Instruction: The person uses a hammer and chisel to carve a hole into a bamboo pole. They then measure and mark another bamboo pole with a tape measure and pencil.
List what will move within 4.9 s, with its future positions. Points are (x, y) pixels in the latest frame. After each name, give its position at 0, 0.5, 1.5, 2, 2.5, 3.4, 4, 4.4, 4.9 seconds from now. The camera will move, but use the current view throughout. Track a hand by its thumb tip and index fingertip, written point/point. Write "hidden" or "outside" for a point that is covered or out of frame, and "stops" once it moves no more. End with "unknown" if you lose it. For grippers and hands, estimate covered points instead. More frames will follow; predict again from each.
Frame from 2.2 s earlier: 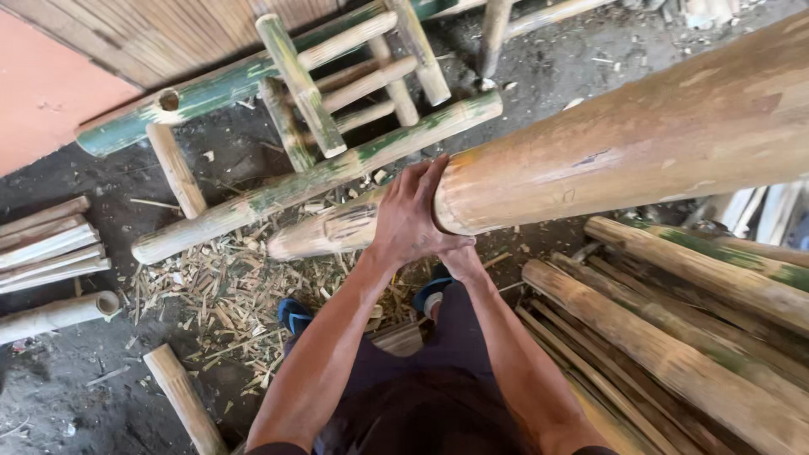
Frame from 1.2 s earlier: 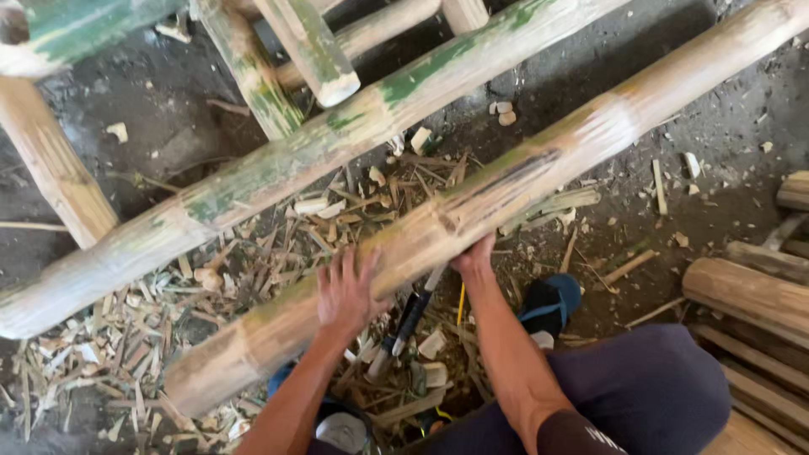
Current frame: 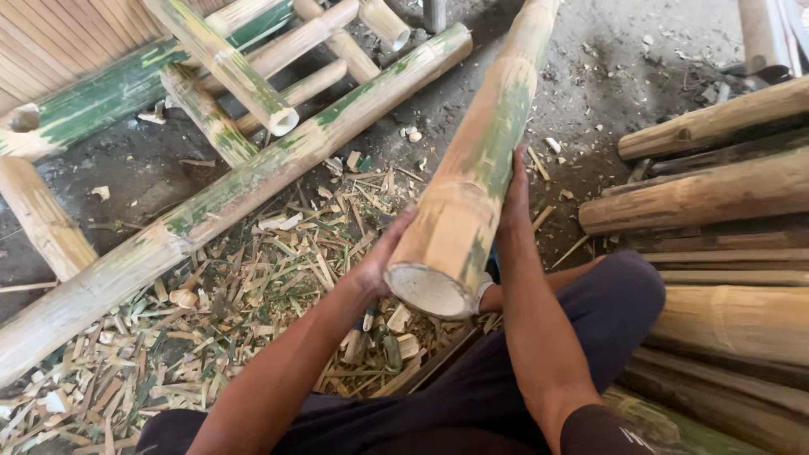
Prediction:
long tan bamboo pole with green patches: (496, 126) (532, 123) (568, 122) (575, 127) (575, 124) (575, 127) (555, 126) (554, 115) (559, 105)
left hand: (410, 209)/(447, 223) (462, 204)/(505, 213) (516, 264)/(557, 249) (511, 275)/(553, 256) (518, 277)/(554, 258) (532, 279)/(554, 250) (501, 215)/(492, 188) (502, 215)/(513, 227) (502, 208)/(506, 233)
right hand: (521, 149)/(493, 140) (573, 150)/(526, 141) (589, 177)/(548, 157) (589, 179)/(547, 159) (585, 178)/(539, 161) (593, 179)/(542, 166) (572, 164)/(533, 165) (542, 200)/(535, 195) (542, 198)/(519, 201)

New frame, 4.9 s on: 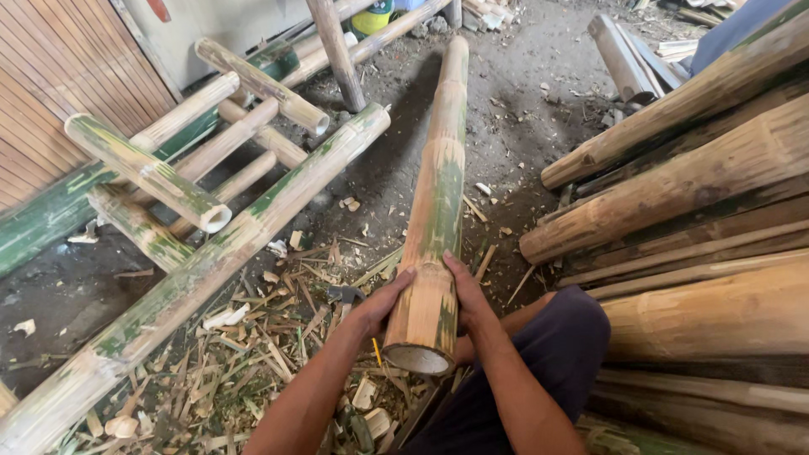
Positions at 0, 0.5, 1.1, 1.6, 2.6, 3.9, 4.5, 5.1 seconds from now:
long tan bamboo pole with green patches: (442, 173) (442, 179) (443, 178) (440, 183) (428, 166) (349, 242) (333, 286) (283, 359)
left hand: (413, 270)/(426, 290) (418, 277)/(421, 291) (418, 274)/(414, 284) (425, 276)/(402, 280) (414, 255)/(403, 254) outside/(172, 417) (250, 424)/(232, 373) outside
right hand: (446, 255)/(429, 260) (442, 267)/(425, 270) (443, 265)/(427, 266) (443, 270)/(419, 273) (434, 257)/(402, 246) (326, 321)/(293, 299) (308, 363)/(262, 334) outside/(191, 429)

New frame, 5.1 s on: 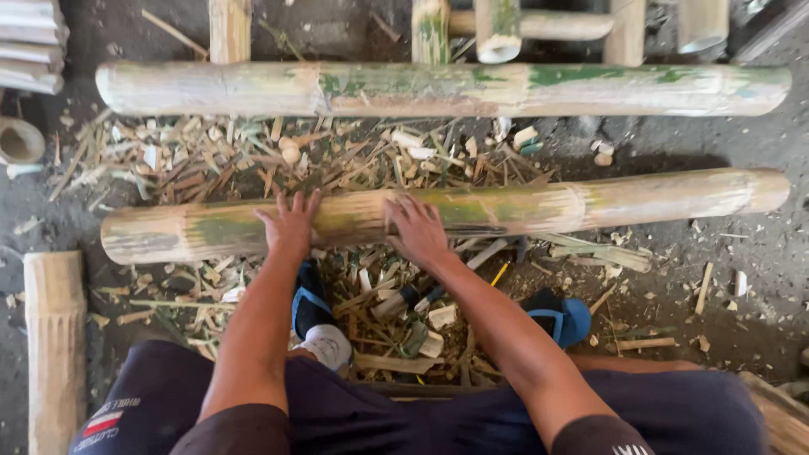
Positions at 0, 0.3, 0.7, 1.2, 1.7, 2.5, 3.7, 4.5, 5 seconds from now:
long tan bamboo pole with green patches: (442, 212) (417, 205) (407, 216) (406, 203) (426, 193) (375, 249) (375, 249) (475, 254) (431, 290)
yellow pencil: (499, 274) (499, 274) (499, 274) (499, 274) (497, 267) (157, 319) (505, 271) (785, 291) (624, 283)
left hand: (301, 230)/(317, 184) (359, 223)/(364, 171) (379, 240)/(390, 180) (375, 212)/(390, 163) (390, 202)/(390, 179) (142, 324)/(127, 286) (463, 281)/(481, 252) (528, 304)/(556, 238) (493, 326)/(528, 290)
right hand: (385, 240)/(387, 199) (478, 221)/(484, 187) (477, 240)/(462, 183) (478, 221)/(485, 208) (493, 245)/(501, 255) (168, 308)/(175, 296) (474, 270)/(477, 256) (752, 270)/(743, 260) (594, 296)/(603, 271)

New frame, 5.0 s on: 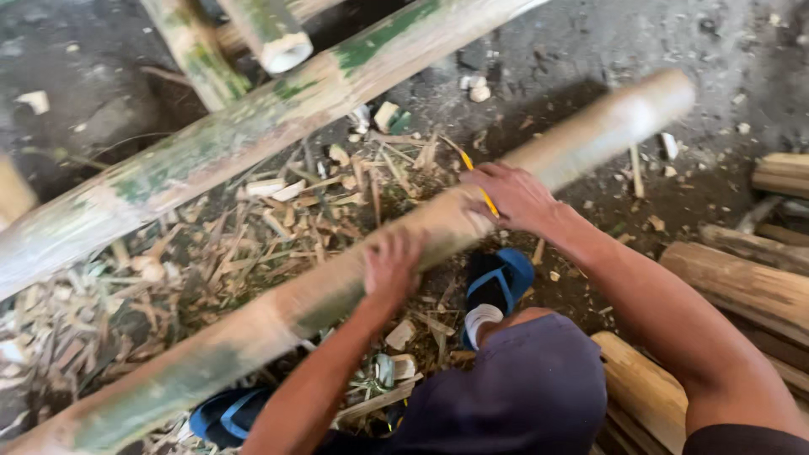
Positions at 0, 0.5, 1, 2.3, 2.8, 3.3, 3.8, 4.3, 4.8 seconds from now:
long tan bamboo pole with green patches: (358, 272) (387, 264) (304, 336) stops
yellow pencil: (480, 186) (513, 197) (659, 337) (367, 362) (339, 324) (359, 370) (396, 374) (371, 356) (370, 410)
black and yellow tape measure: (393, 417) (393, 417) (393, 417) (393, 417) (393, 417) outside outside (334, 366) (343, 393)
left hand: (412, 283)/(421, 232) (387, 249)/(384, 213) (423, 314)/(423, 284) (388, 412)/(381, 396) (392, 359)/(391, 351) outside/(410, 447) outside/(414, 441) (348, 385)/(322, 324) (334, 381)/(344, 342)
right hand: (467, 211)/(464, 179) (495, 214)/(497, 188) (622, 326)/(632, 310) (352, 370)/(356, 350) (326, 325)/(328, 309) (349, 370)/(354, 352) (385, 367)/(386, 355) (347, 344)/(340, 316) (357, 397)/(347, 364)

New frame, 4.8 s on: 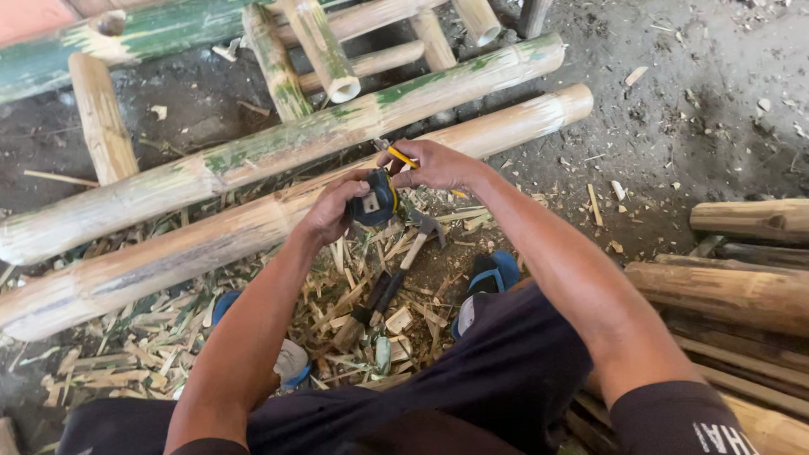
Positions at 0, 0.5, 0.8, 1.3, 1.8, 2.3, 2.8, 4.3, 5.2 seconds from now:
long tan bamboo pole with green patches: (316, 198) (316, 198) (316, 198) (340, 206) (351, 240) (375, 226) (322, 296) stops
yellow pencil: (407, 161) (436, 217) (473, 185) (422, 187) (436, 222) (437, 219) (549, 187) (559, 138) (565, 136)
black and yellow tape measure: (373, 200) (414, 276) (373, 288) (310, 238) (324, 263) (346, 250) (451, 220) (466, 214) (462, 221)
left hand: (367, 187)/(379, 172) (432, 256)/(429, 246) (380, 261)/(381, 261) (305, 203)/(303, 198) (329, 228)/(326, 229) (352, 216)/(350, 221) (479, 188)/(470, 185) (473, 178)/(461, 182) (469, 182)/(460, 189)
right hand: (389, 186)/(383, 166) (444, 239)/(436, 225) (450, 176)/(448, 185) (417, 205)/(414, 180) (440, 236)/(429, 206) (435, 227)/(423, 201) (553, 147)/(546, 161) (548, 140)/(543, 145) (538, 151)/(543, 151)

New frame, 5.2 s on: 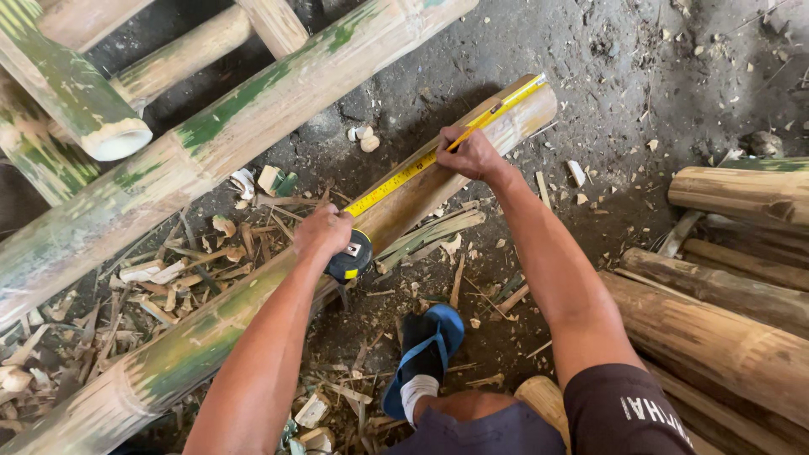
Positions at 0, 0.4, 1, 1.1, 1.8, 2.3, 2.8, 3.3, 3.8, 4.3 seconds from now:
yellow pencil: (473, 128) (452, 119) (294, 253) (282, 270) (283, 295) (275, 294) (274, 297) (249, 312) outside outside
black and yellow tape measure: (349, 257) (329, 271) (215, 356) (215, 360) (224, 368) (224, 366) (227, 369) (221, 378) outside outside
left hand: (345, 213)/(338, 217) (327, 237)/(319, 236) (201, 325)/(191, 320) (199, 328)/(189, 322) (208, 334)/(192, 329) (205, 329)/(191, 326) (199, 331)/(187, 331) (208, 345)/(188, 338) outside outside
right hand: (438, 152)/(444, 151) (426, 158)/(432, 158) (266, 281)/(266, 276) (255, 294)/(254, 289) (251, 313)/(257, 310) (243, 312)/(252, 309) (242, 313)/(252, 314) (217, 338)/(227, 337) outside outside

